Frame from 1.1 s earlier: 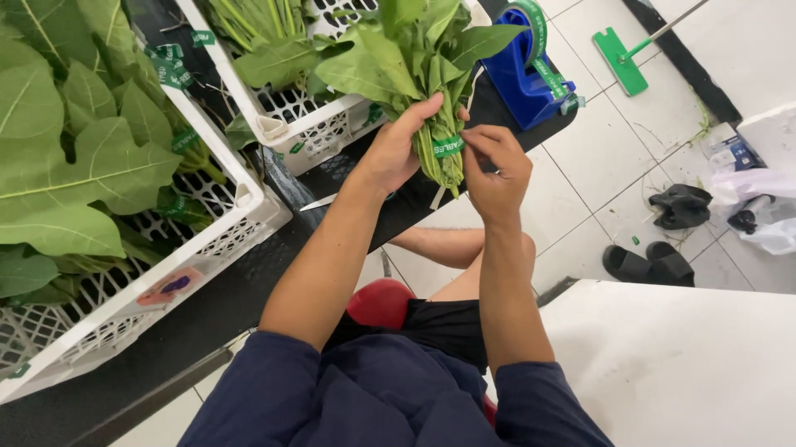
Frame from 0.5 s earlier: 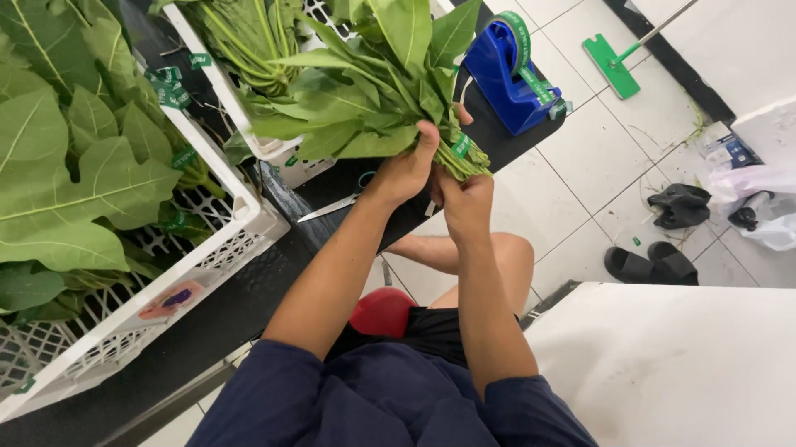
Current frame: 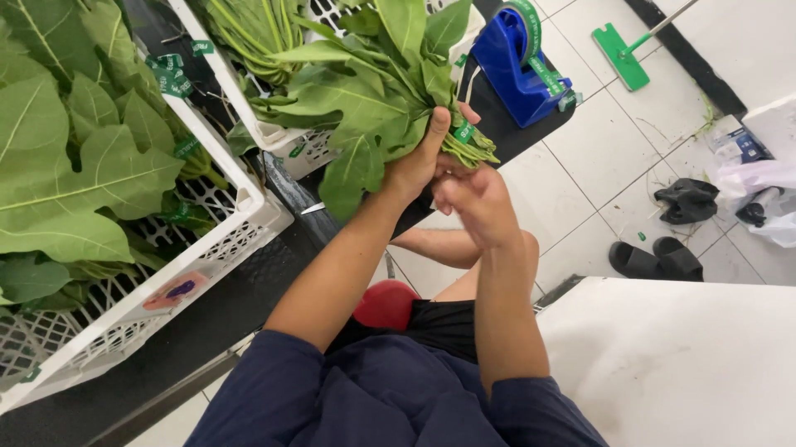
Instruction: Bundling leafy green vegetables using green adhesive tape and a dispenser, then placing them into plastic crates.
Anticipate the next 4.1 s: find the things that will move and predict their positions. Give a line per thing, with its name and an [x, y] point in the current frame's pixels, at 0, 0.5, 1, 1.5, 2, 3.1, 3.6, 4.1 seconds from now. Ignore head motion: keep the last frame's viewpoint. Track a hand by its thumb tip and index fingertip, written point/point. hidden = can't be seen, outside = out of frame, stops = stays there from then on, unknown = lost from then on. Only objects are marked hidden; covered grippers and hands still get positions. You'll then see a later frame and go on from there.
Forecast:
bunch of leafy greens: [392, 93] [392, 96] [395, 89] [381, 76] [381, 81] [387, 82] stops
strip of green printed tape: hidden hidden hidden hidden [550, 68] [548, 118] [547, 116] [545, 123]
left hand: [450, 109]/[477, 114] [457, 110]/[465, 106] [481, 116]/[468, 105] [447, 107]/[455, 107] [456, 111]/[446, 114] [444, 104]/[448, 97] stops
right hand: [438, 183]/[439, 163] [444, 157]/[471, 124] [452, 135]/[465, 126] [546, 59]/[552, 78] [556, 64]/[560, 88] [547, 116]/[545, 137] stops

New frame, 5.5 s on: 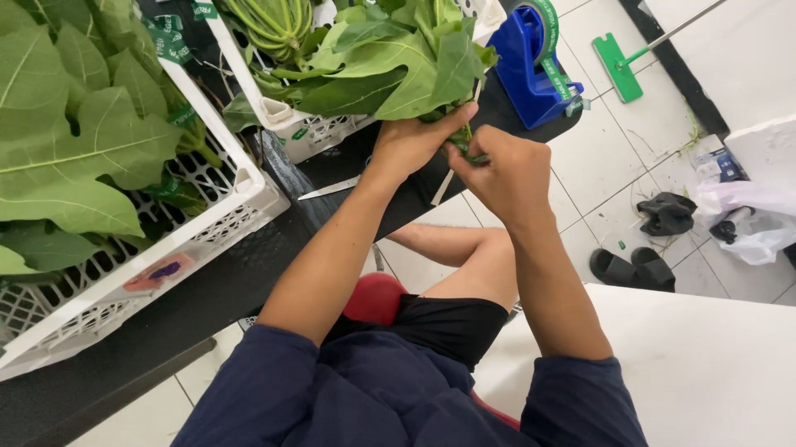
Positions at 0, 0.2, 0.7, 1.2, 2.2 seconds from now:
bunch of leafy greens: [404, 68] [411, 61] [449, 78] [463, 92] outside
strip of green printed tape: [468, 149] [483, 145] [503, 159] [480, 181] [195, 174]
left hand: [473, 107]/[442, 76] [496, 126]/[435, 92] [483, 179]/[481, 144] [456, 189]/[477, 142] [174, 198]/[194, 188]
right hand: [456, 145]/[481, 163] [462, 135]/[488, 150] [478, 170]/[512, 170] [505, 181]/[508, 178] [292, 181]/[303, 112]

